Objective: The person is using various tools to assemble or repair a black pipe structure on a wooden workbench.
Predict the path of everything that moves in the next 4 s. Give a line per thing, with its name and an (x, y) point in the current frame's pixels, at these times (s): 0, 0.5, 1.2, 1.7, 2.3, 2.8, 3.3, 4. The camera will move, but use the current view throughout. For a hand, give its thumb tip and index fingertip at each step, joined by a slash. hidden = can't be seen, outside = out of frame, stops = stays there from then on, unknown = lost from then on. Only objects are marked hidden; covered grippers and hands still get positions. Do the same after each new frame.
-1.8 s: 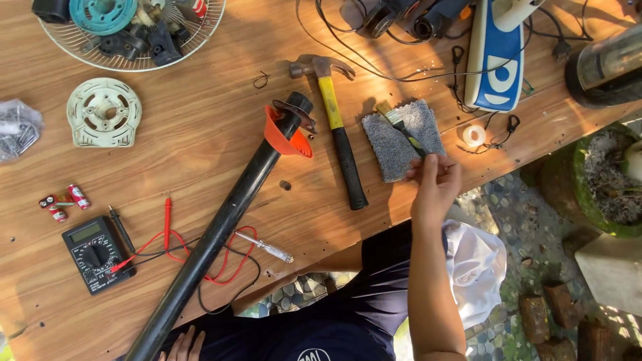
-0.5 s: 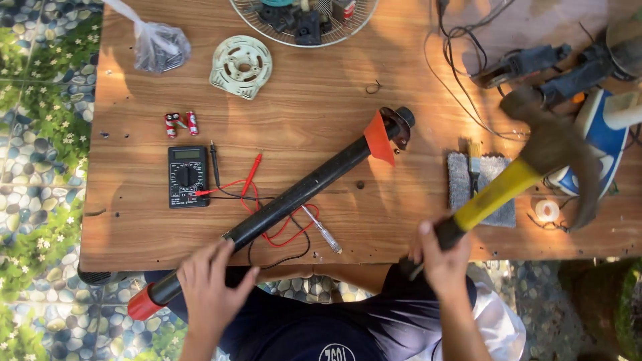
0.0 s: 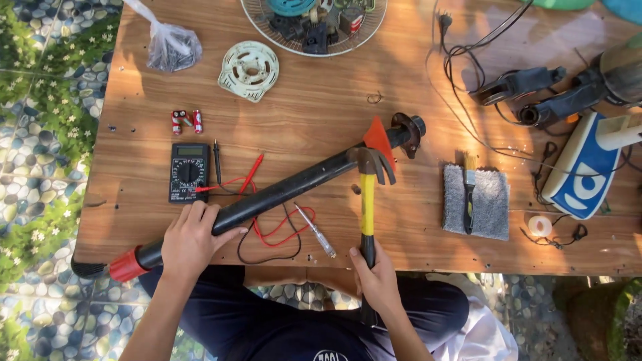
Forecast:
black metal pipe with red end cap: (277, 194) (282, 193) (271, 193) (261, 187) (270, 187) stops
yellow and black claw hammer: (367, 231) (365, 228) (407, 230) (413, 225) (399, 218) (403, 215) (385, 217) (375, 231)
orange plastic cone collar: (378, 141) (376, 145) (378, 148) (370, 135) (358, 140) (356, 140) (358, 139) (350, 146)
left hand: (244, 229)/(214, 216) (245, 221)/(215, 217) (235, 218)/(207, 215) (230, 213)/(200, 215) (237, 225)/(211, 215) (240, 219)/(211, 217) (239, 220)/(211, 218) (249, 221)/(220, 203)
right hand: (351, 249)/(357, 262) (349, 248)/(357, 260) (382, 250)/(382, 260) (392, 246)/(393, 251) (380, 240)/(378, 248) (378, 238)/(384, 246) (365, 237)/(368, 243) (359, 250)/(367, 262)

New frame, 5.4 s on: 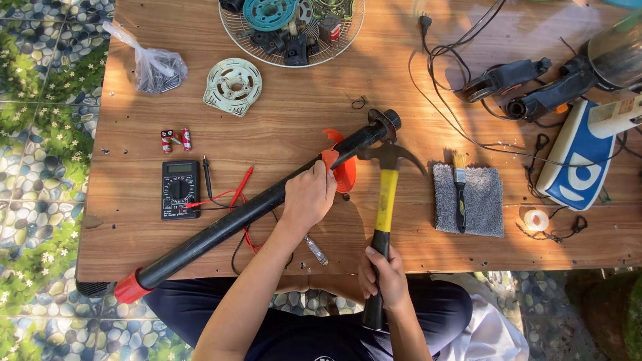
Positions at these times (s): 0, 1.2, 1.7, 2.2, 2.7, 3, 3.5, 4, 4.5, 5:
yellow and black claw hammer: (382, 229) (368, 233) (363, 238) (369, 244) (360, 242) (383, 246) (411, 263) (415, 267) (418, 261) (394, 261)
orange plastic cone collar: (341, 168) (332, 166) (331, 167) (332, 169) (329, 167) (329, 170) (324, 160) (339, 93) outside outside
left hand: (329, 173)/(321, 182) (328, 183)/(315, 190) (326, 190)/(315, 197) (325, 193)/(315, 198) (326, 195)/(316, 198) (326, 188)/(315, 200) (297, 163)/(287, 183) (309, 101)/(314, 110) (323, 214)/(332, 207) (201, 256)/(164, 233)
right hand: (366, 250)/(370, 260) (361, 251)/(372, 260) (358, 261)/(367, 272) (360, 266)/(370, 275) (357, 266)/(365, 275) (370, 266)/(375, 272) (389, 264)/(389, 267) (393, 268)/(393, 272) (397, 269)/(394, 268) (388, 268)/(388, 287)

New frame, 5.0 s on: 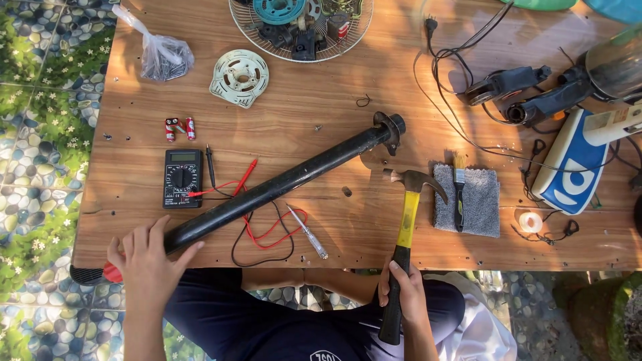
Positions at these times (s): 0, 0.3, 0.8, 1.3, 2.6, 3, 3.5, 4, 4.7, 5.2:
black metal pipe with red end cap: (263, 194) (260, 193) (262, 192) (271, 193) (382, 166) (490, 205) (495, 194) (492, 186) (498, 213) (497, 218)
yellow and black claw hammer: (403, 247) (410, 245) (425, 185) (407, 188) stops
left hand: (203, 245)/(167, 220) (198, 241)/(167, 219) (215, 250)/(199, 243) (199, 250)/(170, 231) (227, 276)/(160, 235) (290, 201)/(284, 197) (310, 205)/(298, 194) (309, 218)/(300, 208) (319, 213)/(307, 206) (321, 207)/(307, 198)
right hand: (388, 262)/(388, 280) (392, 256)/(388, 269) (410, 191)/(409, 204) (427, 200)/(433, 216) (362, 158)/(362, 164) (531, 210)/(508, 208) (534, 197)/(549, 190) (526, 188)/(533, 186) (563, 235)/(544, 215) (583, 259)/(570, 225)

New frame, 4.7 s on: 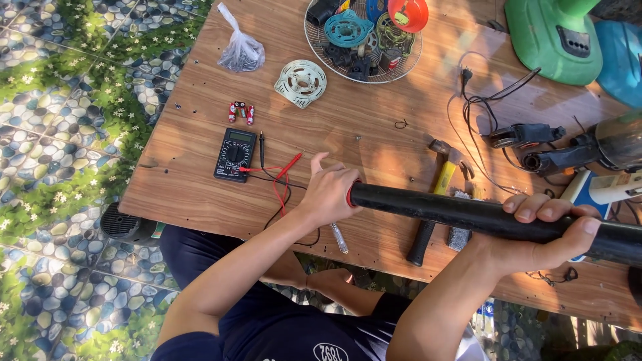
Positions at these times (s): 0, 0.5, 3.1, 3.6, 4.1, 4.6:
black metal pipe with red end cap: (522, 223) (523, 228) (582, 104) (607, 95) (627, 24) outside
left hand: (359, 202)/(351, 192) (363, 196)/(355, 184) (248, 283)/(247, 273) stops
right hand: (587, 224)/(571, 212) (603, 240)/(592, 219) (616, 78)/(610, 86) (641, 75)/(641, 82) (620, 11)/(625, 18) outside

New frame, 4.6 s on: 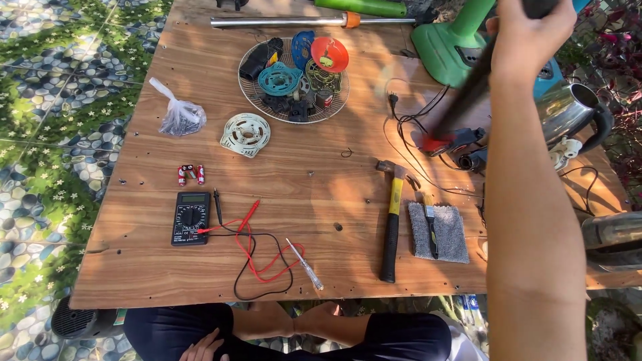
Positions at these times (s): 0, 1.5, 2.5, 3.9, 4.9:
black metal pipe with red end cap: (507, 45) (406, 128) (419, 162) (270, 132) (204, 193)
small black knob screw: hidden hidden hidden (339, 213) (377, 279)
left hand: (226, 350)/(224, 338) (225, 351)/(224, 342) (328, 256)/(301, 218) (301, 135)/(293, 131) (228, 183)/(224, 180)
right hand: outside/(524, 4) (389, 128)/(398, 123) (433, 148)/(422, 168) (343, 216)/(335, 209) (375, 284)/(377, 274)

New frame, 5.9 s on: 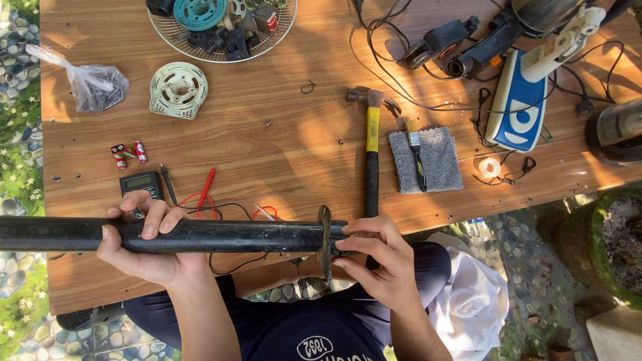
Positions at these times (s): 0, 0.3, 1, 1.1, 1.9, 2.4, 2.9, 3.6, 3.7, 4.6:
black metal pipe with red end cap: (105, 235) (103, 240) (107, 264) (106, 268) (174, 216) (189, 222) (183, 218) (179, 227) (173, 231) (199, 247)
small black knob screw: (341, 251) (340, 255) (331, 234) (329, 233) (368, 181) (369, 168) (354, 158) (362, 169) (366, 171) (372, 206)
left hand: (110, 230)/(115, 218) (107, 236)/(110, 225) (88, 280)/(87, 252) (89, 281)/(88, 253) (206, 210)/(209, 203) (218, 228)/(230, 222) (256, 256)/(248, 234) (266, 273)/(275, 257) (260, 274)/(289, 265) (284, 342)/(271, 352)
right hand: (338, 257)/(339, 245) (337, 259)/(337, 249) (331, 235)/(324, 231) (329, 234)/(321, 230) (373, 182)/(370, 178) (371, 171)/(369, 166) (355, 162)/(355, 156) (363, 172)/(364, 167) (367, 174)/(368, 170) (372, 212)/(374, 203)

